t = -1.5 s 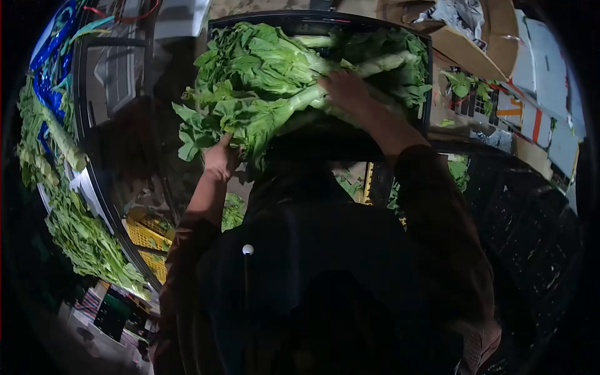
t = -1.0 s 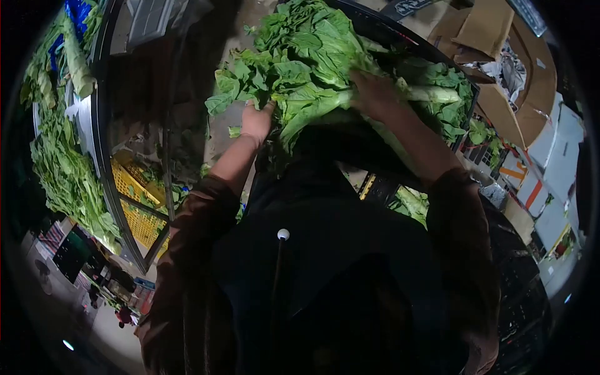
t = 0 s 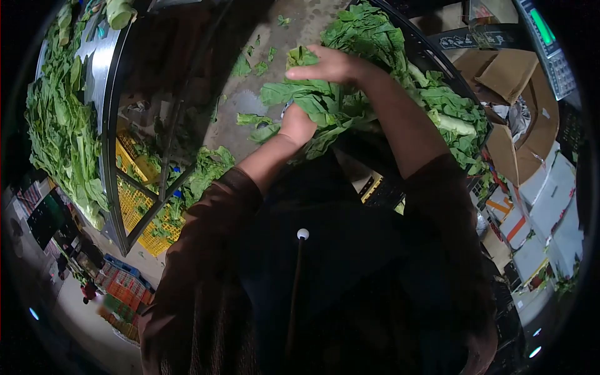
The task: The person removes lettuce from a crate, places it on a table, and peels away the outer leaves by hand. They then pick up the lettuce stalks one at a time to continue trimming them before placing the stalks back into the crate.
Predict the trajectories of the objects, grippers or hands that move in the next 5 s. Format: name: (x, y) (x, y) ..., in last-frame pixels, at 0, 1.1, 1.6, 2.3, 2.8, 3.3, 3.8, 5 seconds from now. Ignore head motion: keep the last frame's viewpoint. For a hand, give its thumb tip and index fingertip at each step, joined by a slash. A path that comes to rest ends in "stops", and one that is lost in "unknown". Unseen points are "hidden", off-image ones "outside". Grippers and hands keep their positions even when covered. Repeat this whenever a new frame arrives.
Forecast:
long leafy lettuce stalk: (342, 110) (351, 110) (359, 103) (361, 95) (375, 95) (370, 100) (393, 98) (393, 98)
small lettuce leaf scrap: (300, 57) (289, 3) hidden hidden hidden hidden hidden hidden
left hand: (326, 111)/(324, 98) (324, 108)/(313, 95) (319, 111)/(299, 94) (305, 100)/(290, 66) (334, 128)/(337, 104) (333, 121)/(332, 95) (332, 123)/(332, 95) (306, 139)/(300, 125)
right hand: (295, 69)/(303, 53) (383, 44)/(385, 45) (336, 132)/(335, 119) (353, 114)/(352, 97) (362, 95)/(361, 75) (405, 70)/(399, 75) (420, 117)/(432, 109) (396, 165)/(401, 160)

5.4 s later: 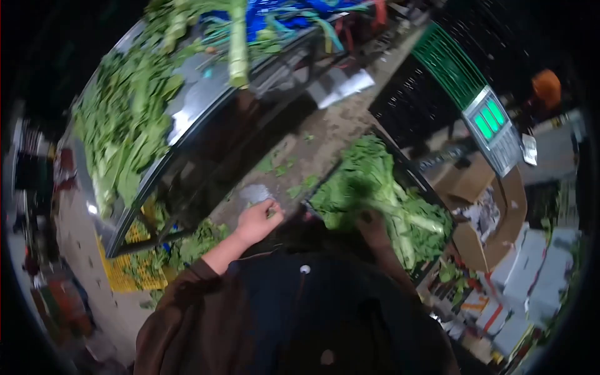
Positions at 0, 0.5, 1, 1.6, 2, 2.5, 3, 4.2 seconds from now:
thick lettuce stalk with large leaves: hidden (125, 126) (125, 126) (125, 126) (118, 114) (120, 101) (116, 125) (117, 116)
left hand: (282, 214)/(275, 212) (133, 201)/(128, 195) (113, 183)/(102, 175) (119, 153)/(106, 146) (103, 135)/(92, 128) (98, 141)/(102, 132) (106, 161)/(105, 158) (99, 160)/(103, 152)
right hand: (355, 219)/(359, 215) (188, 133)/(191, 123) (116, 170)/(105, 160) (117, 129)/(120, 131) (102, 109)/(103, 121) (90, 106)/(91, 112) (86, 120)/(89, 135) (93, 119)/(92, 128)

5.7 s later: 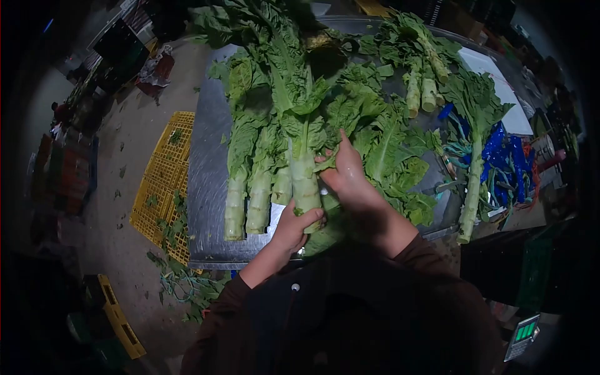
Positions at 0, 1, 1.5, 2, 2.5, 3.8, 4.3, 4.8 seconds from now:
thick lettuce stalk with large leaves: (297, 117) (265, 129) (270, 137) (295, 121) (263, 125) (281, 154) (273, 152) (235, 128)
crinkled lettuce leaf: hidden hidden (275, 135) (303, 113) (313, 138) hidden hidden hidden
long lettuce leaf: hidden hidden hidden hidden hidden (323, 118) (355, 149) (346, 146)
left hand: (320, 212)/(317, 198) (270, 218)/(282, 204) (283, 217)/(282, 203) (300, 217)/(295, 205) (283, 206)/(283, 198) (251, 221)/(237, 201) (250, 224)/(235, 205) (255, 209)/(233, 192)
right hand: (340, 131)/(323, 131) (353, 186)/(349, 169) (297, 132)/(317, 109) (289, 135)/(315, 115) (320, 161)/(335, 134) (367, 128)/(401, 90) (421, 118)/(398, 113) (385, 136)/(392, 115)

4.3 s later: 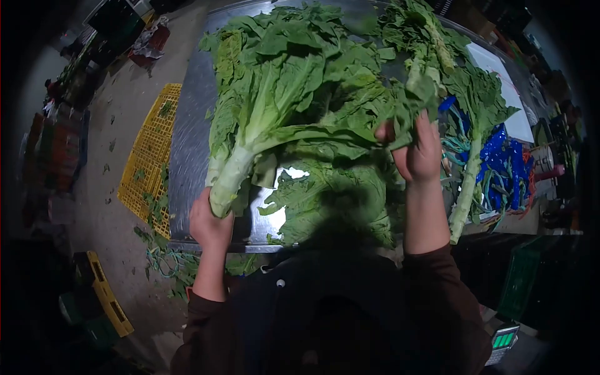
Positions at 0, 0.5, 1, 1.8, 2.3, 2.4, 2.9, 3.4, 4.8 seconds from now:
thick lettuce stalk with large leaves: (255, 131) (212, 105) (314, 137) (399, 274) (427, 325) (427, 335) (421, 372) (420, 354) (418, 350)
left hand: (227, 208)/(211, 188) (232, 193)/(210, 174) (246, 224)/(230, 189) (297, 306)/(322, 276) (371, 326)/(398, 310) (383, 334)/(406, 320) (413, 368)/(422, 359) (405, 343)/(404, 337) (419, 331)/(413, 326)
right hand: (422, 110)/(396, 101) (379, 124)/(389, 101) (333, 130)/(310, 117) (424, 286)/(420, 267) (403, 335)/(397, 324) (409, 340)/(402, 328) (419, 371)/(421, 363) outside/(413, 371) (407, 350)/(410, 348)

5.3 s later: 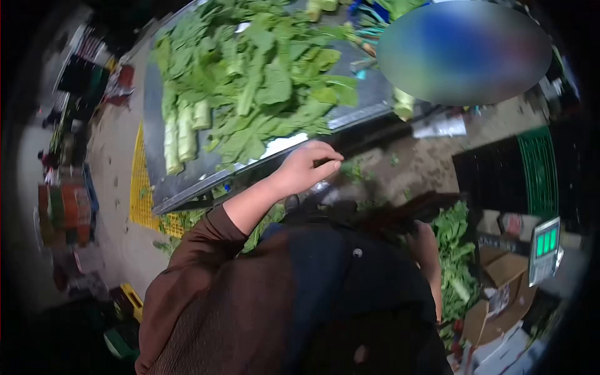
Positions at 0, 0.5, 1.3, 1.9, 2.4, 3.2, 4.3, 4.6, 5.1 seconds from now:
short leafy lettuce stalk: (202, 94) (202, 94) (204, 61) (215, 19) (219, 31) hidden (240, 60) stops
thick leafy lettuce stalk: (186, 105) (186, 105) (186, 105) (186, 105) (186, 105) (197, 77) (193, 86) (185, 89) (185, 89)
long pale lettuce stalk with leaves: (170, 111) (170, 111) (170, 111) (170, 111) (170, 111) (170, 111) (159, 125) (170, 104) (170, 83)
broad light green lettuce leaf: hidden hidden hidden hidden hidden hidden hidden (153, 105) (142, 83)
left hand: (333, 167)/(334, 158) (208, 132)/(193, 111) (219, 92)/(209, 81) (186, 124)/(184, 107) (197, 119)/(181, 104) (176, 133)/(183, 111) (156, 172)/(172, 158) (166, 161)/(167, 145) (186, 134)/(176, 123)
right hand: (408, 235)/(415, 219) (213, 119)/(202, 108) (205, 62)/(213, 73) (218, 26)/(206, 35) (204, 63)/(209, 63) (196, 59)/(194, 71) (190, 87)/(200, 72) (157, 72)/(168, 77) (159, 46)/(154, 60)

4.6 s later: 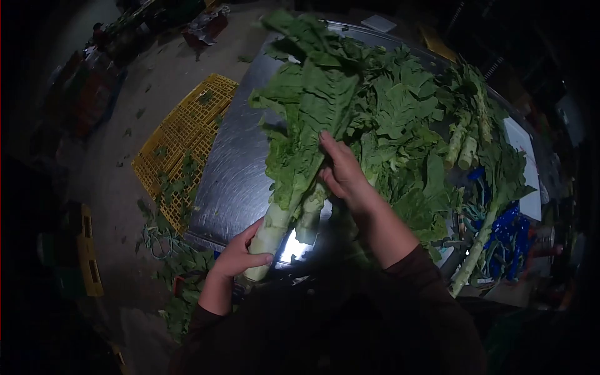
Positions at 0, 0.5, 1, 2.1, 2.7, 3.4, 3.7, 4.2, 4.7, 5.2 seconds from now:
long pale lettuce stalk with leaves: (298, 173) (324, 159) (276, 177) (289, 161) (268, 169) (271, 171) (271, 173) (263, 186) (273, 162) (266, 159)
broad light green lettuce leaf: (279, 159) (286, 121) (231, 131) (264, 131) hidden hidden hidden (242, 166) hidden hidden
left hand: (273, 258)/(268, 219) (313, 245)/(300, 212) (287, 242)/(271, 216) (290, 226)/(277, 205) (264, 231)/(246, 212) (266, 233)/(252, 220) (266, 234)/(254, 221) (267, 233)/(254, 219) (274, 235)/(265, 219) (270, 246)/(271, 224)
right hand: (321, 134)/(315, 135) (363, 124)/(333, 121) (306, 117)/(283, 123) (276, 163)/(309, 124) (263, 180)/(287, 155) (262, 164)/(285, 151) (267, 171)/(281, 156) (263, 195)/(257, 186) (363, 139)/(383, 132) (289, 106)/(311, 88)

